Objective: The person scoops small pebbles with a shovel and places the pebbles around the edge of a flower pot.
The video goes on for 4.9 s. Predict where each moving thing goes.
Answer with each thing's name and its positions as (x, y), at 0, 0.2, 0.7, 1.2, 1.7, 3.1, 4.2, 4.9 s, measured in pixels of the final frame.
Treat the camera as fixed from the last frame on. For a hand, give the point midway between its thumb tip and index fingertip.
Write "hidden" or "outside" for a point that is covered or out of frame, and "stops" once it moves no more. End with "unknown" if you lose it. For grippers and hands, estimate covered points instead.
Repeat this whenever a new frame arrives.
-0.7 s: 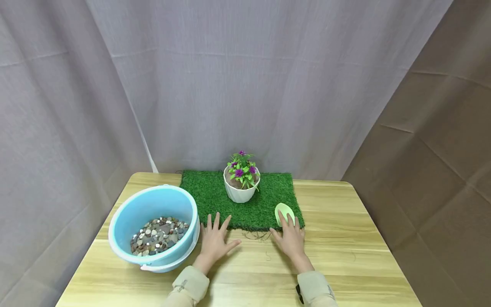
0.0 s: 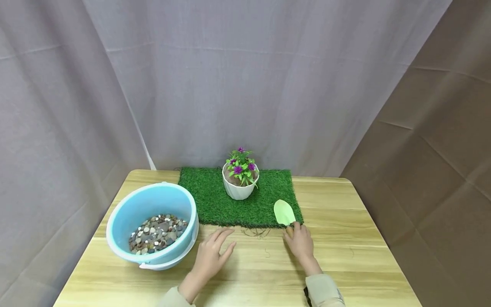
light blue plastic bucket: (153, 226) (153, 226) (153, 226) (153, 226) (153, 226) (153, 225) (185, 229) (210, 231)
left hand: (243, 234) (239, 240) (157, 237) (96, 226) (108, 207) (131, 214) (160, 210) (185, 211)

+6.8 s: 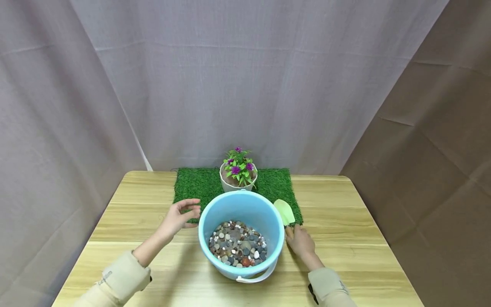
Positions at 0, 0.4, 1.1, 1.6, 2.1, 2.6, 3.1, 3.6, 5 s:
light green shovel with wooden handle: (285, 214) (285, 214) (286, 214) (287, 212) (284, 199) (277, 183) (253, 201) (242, 217) (234, 239)
left hand: (209, 205) (210, 210) (213, 216) stops
right hand: (299, 231) (299, 229) (299, 227) (304, 224) (303, 214) (300, 199) (282, 210) (272, 221) (259, 235)

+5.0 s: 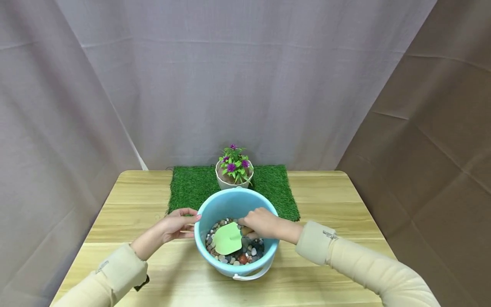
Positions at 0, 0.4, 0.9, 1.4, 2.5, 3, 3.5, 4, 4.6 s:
light green shovel with wooden handle: (230, 237) (227, 238) (226, 234) (229, 232) (243, 203) (256, 193) (268, 183) (267, 181) (261, 177)
scoop of small pebbles: hidden (210, 241) (207, 239) (209, 236) (224, 203) (238, 189) (251, 177) (251, 175) hidden
right hand: (255, 232) (255, 233) (257, 228) (260, 226) (274, 205) (286, 197) (296, 189) (292, 188) (287, 181)

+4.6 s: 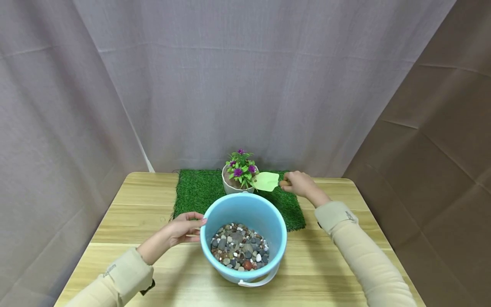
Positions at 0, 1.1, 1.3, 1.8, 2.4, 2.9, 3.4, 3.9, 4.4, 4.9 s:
light green shovel with wooden handle: (268, 182) (271, 176) (265, 183) (249, 211) (247, 239) (238, 242) (235, 243) (235, 237) (238, 233) (244, 222)
scoop of small pebbles: hidden hidden hidden hidden hidden hidden (221, 251) (218, 244) (220, 238) (225, 225)
right hand: (293, 186) (296, 175) (292, 183) (277, 206) (270, 226) (262, 231) (257, 234) (260, 228) (264, 224) (270, 215)

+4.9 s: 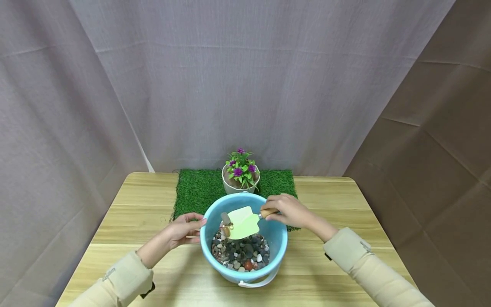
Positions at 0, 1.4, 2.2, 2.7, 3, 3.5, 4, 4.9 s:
light green shovel with wooden handle: (244, 223) (275, 188) (276, 184) (269, 182) (267, 181) (270, 177) (276, 175) (254, 206)
scoop of small pebbles: (226, 225) (258, 186) (262, 181) (255, 181) (254, 181) hidden hidden hidden
right hand: (270, 215) (300, 188) (299, 185) (291, 184) (290, 181) (294, 176) (304, 173) (285, 201)

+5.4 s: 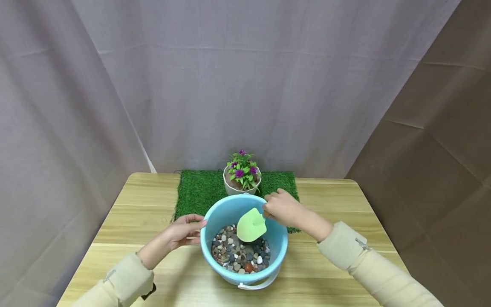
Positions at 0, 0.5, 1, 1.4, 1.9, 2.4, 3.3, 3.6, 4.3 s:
light green shovel with wooden handle: (252, 224) (250, 233) (245, 239) (243, 239) (244, 240) (234, 249) (235, 233) (239, 226) (256, 204)
scoop of small pebbles: hidden hidden hidden hidden hidden hidden (218, 243) (223, 234) (239, 209)
right hand: (277, 214) (274, 220) (265, 229) (262, 225) (264, 226) (258, 237) (261, 221) (265, 215) (283, 198)

